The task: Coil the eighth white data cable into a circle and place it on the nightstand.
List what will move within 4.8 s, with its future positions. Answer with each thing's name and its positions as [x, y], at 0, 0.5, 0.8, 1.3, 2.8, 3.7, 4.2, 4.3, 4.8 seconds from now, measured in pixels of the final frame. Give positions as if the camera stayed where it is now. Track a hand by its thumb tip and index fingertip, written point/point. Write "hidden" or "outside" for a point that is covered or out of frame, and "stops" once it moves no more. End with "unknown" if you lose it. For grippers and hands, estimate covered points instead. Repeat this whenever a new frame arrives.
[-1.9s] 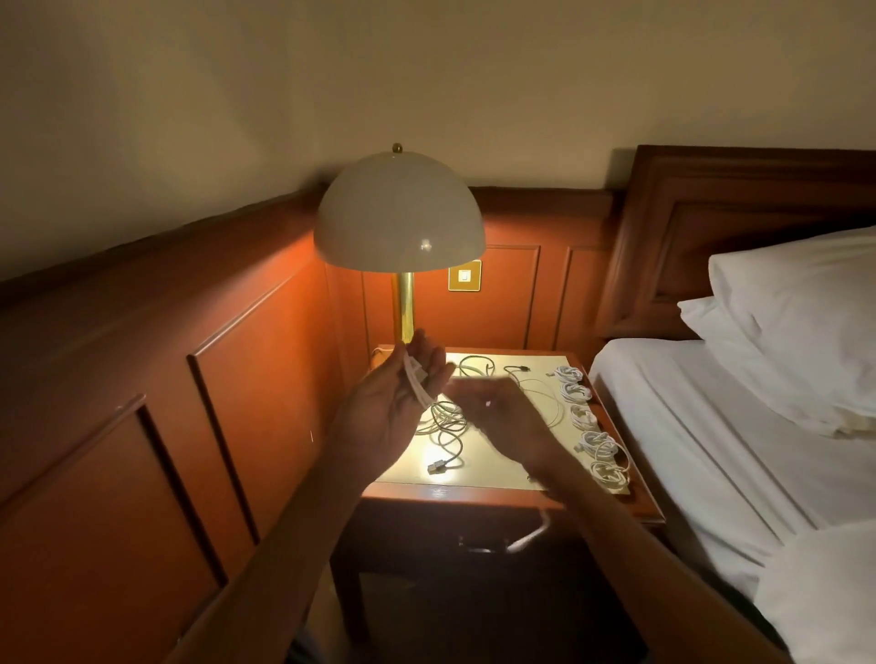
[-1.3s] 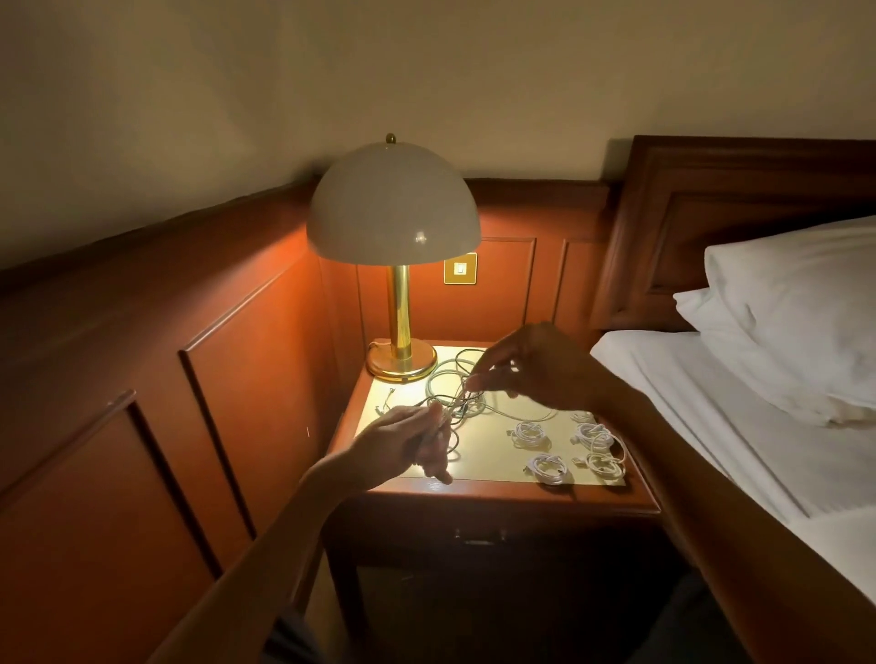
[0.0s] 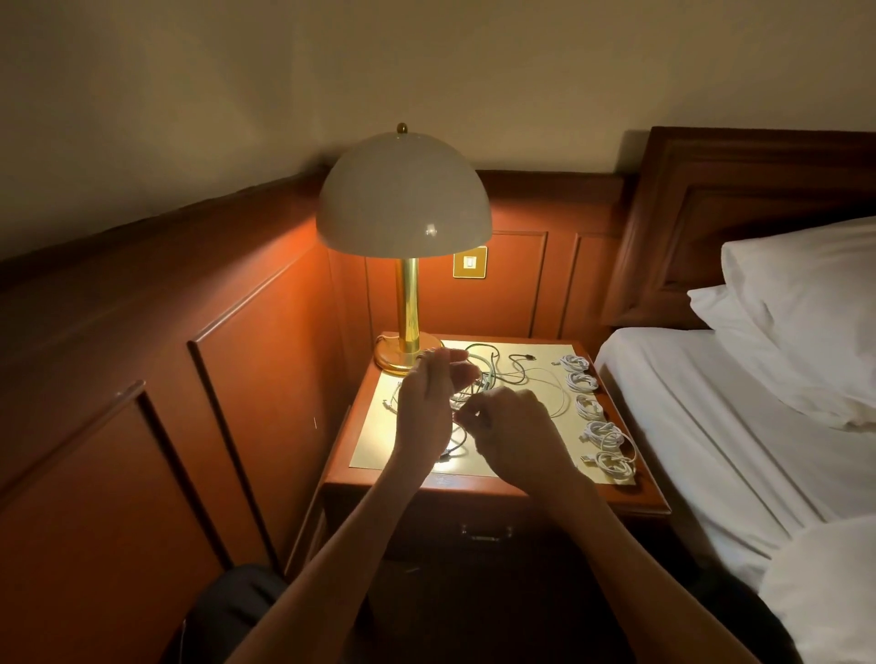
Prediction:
white data cable: [458, 400] [462, 396] [438, 392] [461, 398] [491, 425] [509, 425] [512, 442] [514, 441] [516, 409]
left hand: [439, 352]/[466, 358] [451, 362]/[463, 383] [423, 362]/[444, 362] [457, 357]/[439, 394] [477, 388]/[485, 389] [502, 392]/[504, 417] [511, 397]/[508, 437] [513, 400]/[506, 438] [511, 373]/[513, 391]
right hand: [459, 407]/[457, 414] [464, 400]/[460, 399] [462, 406]/[472, 377] [469, 393]/[453, 403] [495, 408]/[488, 405] [508, 407]/[502, 407] [514, 418]/[512, 409] [530, 412]/[521, 403] [533, 404]/[514, 396]

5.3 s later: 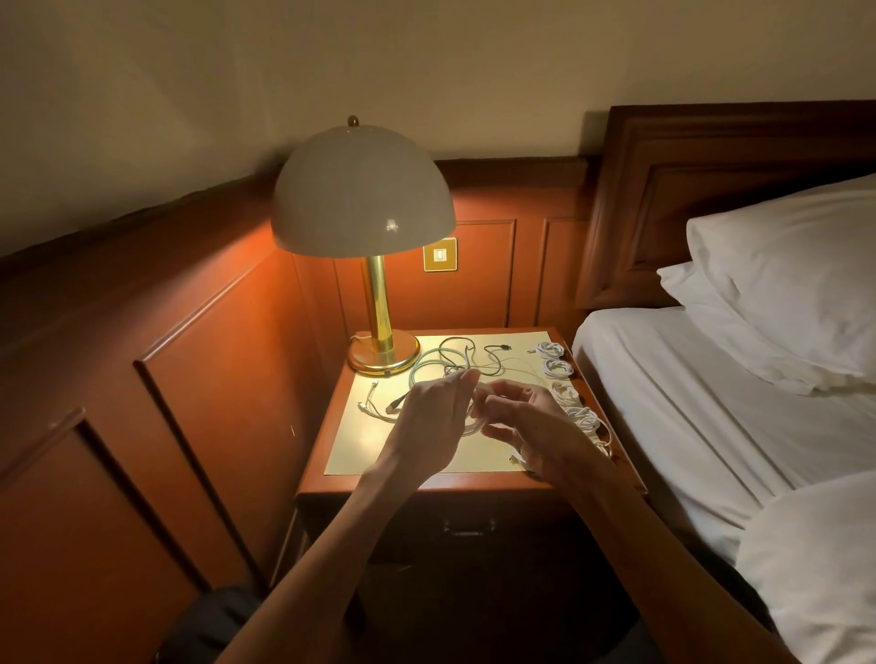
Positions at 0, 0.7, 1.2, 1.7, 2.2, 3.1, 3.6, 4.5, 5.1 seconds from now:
white data cable: hidden hidden hidden hidden [508, 360] [474, 388] [462, 388] [499, 399] [544, 353]
left hand: [477, 374]/[478, 390] [466, 367]/[466, 415] [450, 349]/[461, 396] [468, 360]/[478, 393] [455, 349]/[457, 395] [443, 366]/[453, 401] [469, 384]/[461, 398] [480, 391]/[473, 384] [489, 360]/[483, 392]
right hand: [472, 405]/[470, 400] [481, 386]/[476, 377] [503, 379]/[503, 370] [508, 387]/[502, 375] [499, 377]/[495, 366] [464, 413]/[461, 407] [457, 430]/[459, 442] [477, 402]/[462, 431] [504, 411]/[504, 440]

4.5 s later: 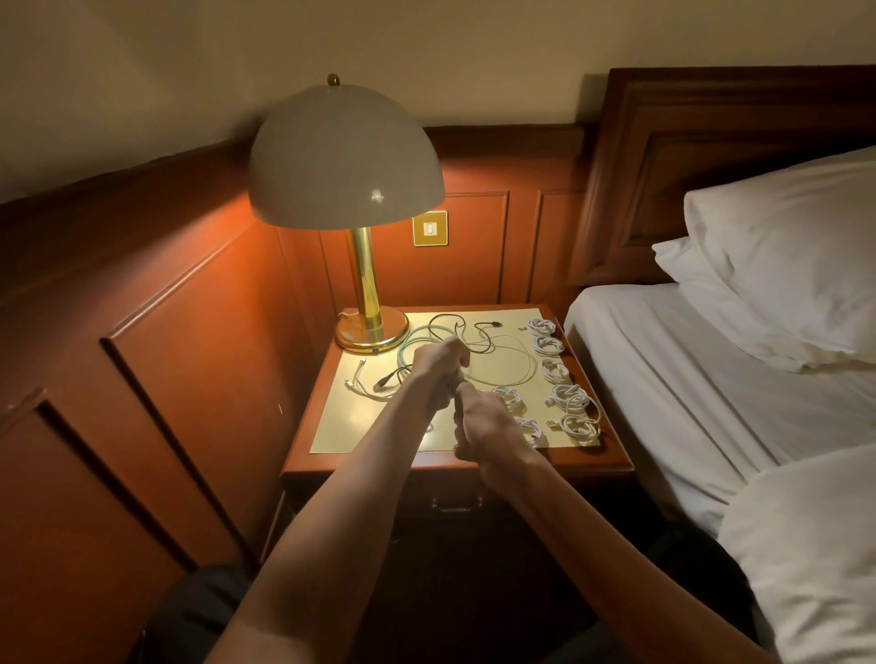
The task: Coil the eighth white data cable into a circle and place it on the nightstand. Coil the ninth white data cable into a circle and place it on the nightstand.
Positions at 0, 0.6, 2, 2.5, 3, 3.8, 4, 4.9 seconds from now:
white data cable: [456, 385] [475, 378] [544, 333] [503, 359] stops
white data cable: [504, 364] [504, 364] [483, 359] [445, 251] [428, 237] [457, 259] [456, 266] [497, 192]
left hand: [466, 369]/[460, 362] [476, 338]/[469, 370] [488, 344]/[486, 350] [429, 251]/[427, 248] [415, 239]/[411, 233] [464, 235]/[462, 227] [460, 239]/[457, 227] [467, 338]/[424, 280]
right hand: [462, 381]/[447, 411] [490, 389]/[490, 419] [557, 338]/[555, 343] [525, 363]/[521, 361] [485, 361]/[490, 347] [452, 281]/[461, 267] [456, 278]/[459, 276] [498, 197]/[493, 200]

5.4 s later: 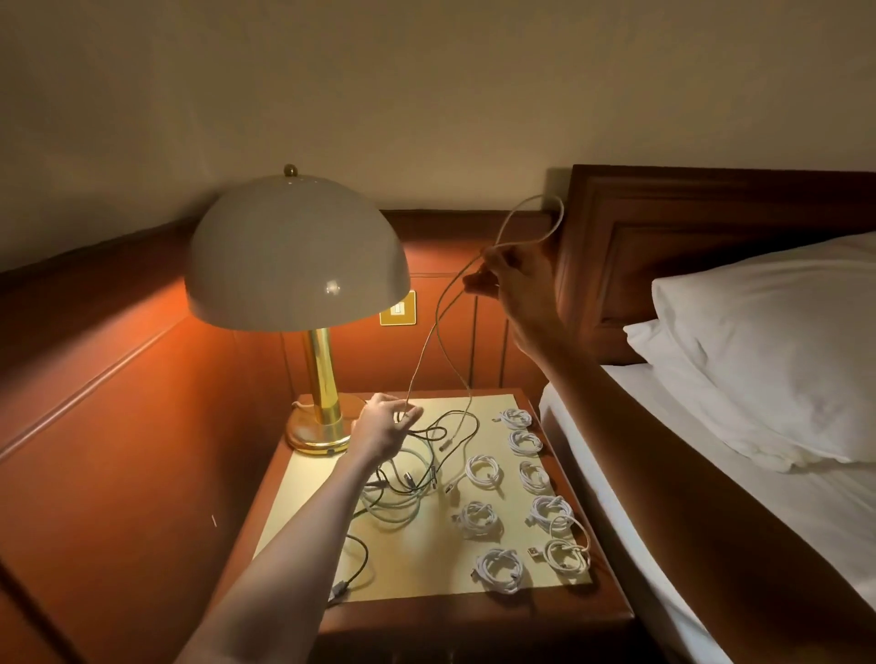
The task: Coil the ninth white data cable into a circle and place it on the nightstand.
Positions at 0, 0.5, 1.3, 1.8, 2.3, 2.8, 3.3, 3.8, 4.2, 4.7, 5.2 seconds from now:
white data cable: [472, 271] [479, 279] [417, 366] [394, 406] [394, 427] [438, 427] [376, 434] [378, 505] [350, 524] [387, 516] [324, 498]
left hand: [426, 408]/[415, 411] [423, 323]/[420, 347] [301, 317]/[307, 346] [336, 328]/[332, 392] [310, 456]/[330, 484] [352, 504]/[382, 520] [372, 523]/[415, 526] [363, 491]/[390, 474] [353, 560]/[378, 598] [370, 500]/[390, 534] [300, 439]/[342, 418]
right hand: [489, 255]/[483, 259] [497, 272]/[492, 273] [501, 427]/[449, 419] [407, 415]/[396, 437] [415, 426]/[414, 344] [406, 423]/[385, 421] [388, 403]/[375, 412] [359, 525]/[362, 529] [349, 499]/[360, 487] [374, 523]/[378, 515] [353, 569]/[333, 577]

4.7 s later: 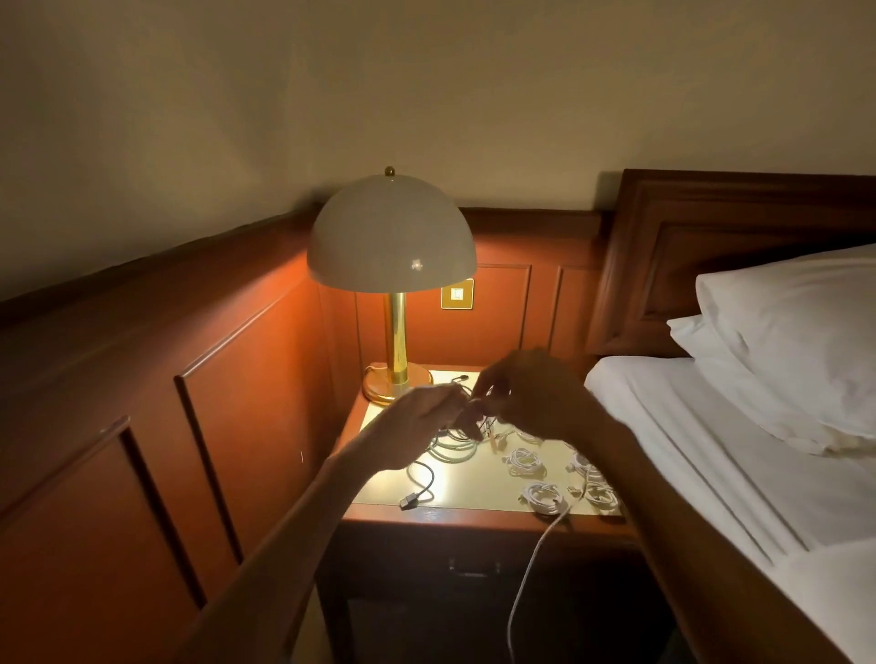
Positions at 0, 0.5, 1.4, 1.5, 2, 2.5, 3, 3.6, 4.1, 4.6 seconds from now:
white data cable: [472, 404] [430, 387] [435, 408] [465, 425] [413, 387] [457, 411] [450, 387] [446, 397] [441, 379] [434, 391]
left hand: [460, 394]/[472, 419] [417, 345]/[442, 337] [439, 366]/[456, 362] [467, 399]/[481, 416] [396, 354]/[425, 345] [463, 392]/[465, 429] [426, 359]/[439, 372] [432, 366]/[435, 395] [427, 341]/[442, 373] [417, 369]/[432, 395]
right hand: [465, 403]/[466, 402] [449, 433]/[434, 440] [451, 453]/[447, 469] [465, 432]/[470, 438] [445, 447]/[435, 458] [471, 393]/[467, 388] [466, 373]/[460, 419] [461, 392]/[448, 409] [457, 376]/[444, 389] [450, 373]/[443, 392]

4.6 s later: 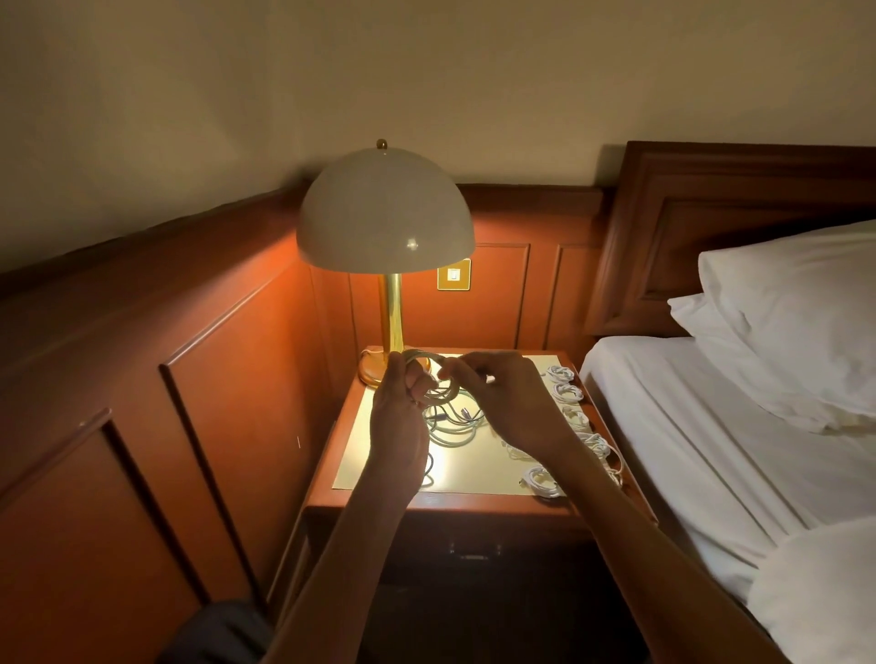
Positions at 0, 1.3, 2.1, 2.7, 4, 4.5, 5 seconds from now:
white data cable: [433, 376] [487, 422] [481, 400] [475, 395] [486, 400] [493, 403] [479, 389]
left hand: [415, 354]/[431, 381] [486, 397]/[486, 418] [475, 388]/[475, 388] [459, 365]/[475, 384] [481, 378]/[481, 385] [483, 378]/[493, 397] [464, 364]/[473, 370]
right hand: [449, 357]/[443, 378] [503, 395]/[501, 382] [482, 401]/[479, 408] [478, 391]/[488, 386] [508, 394]/[504, 413] [516, 415]/[512, 407] [501, 408]/[496, 388]

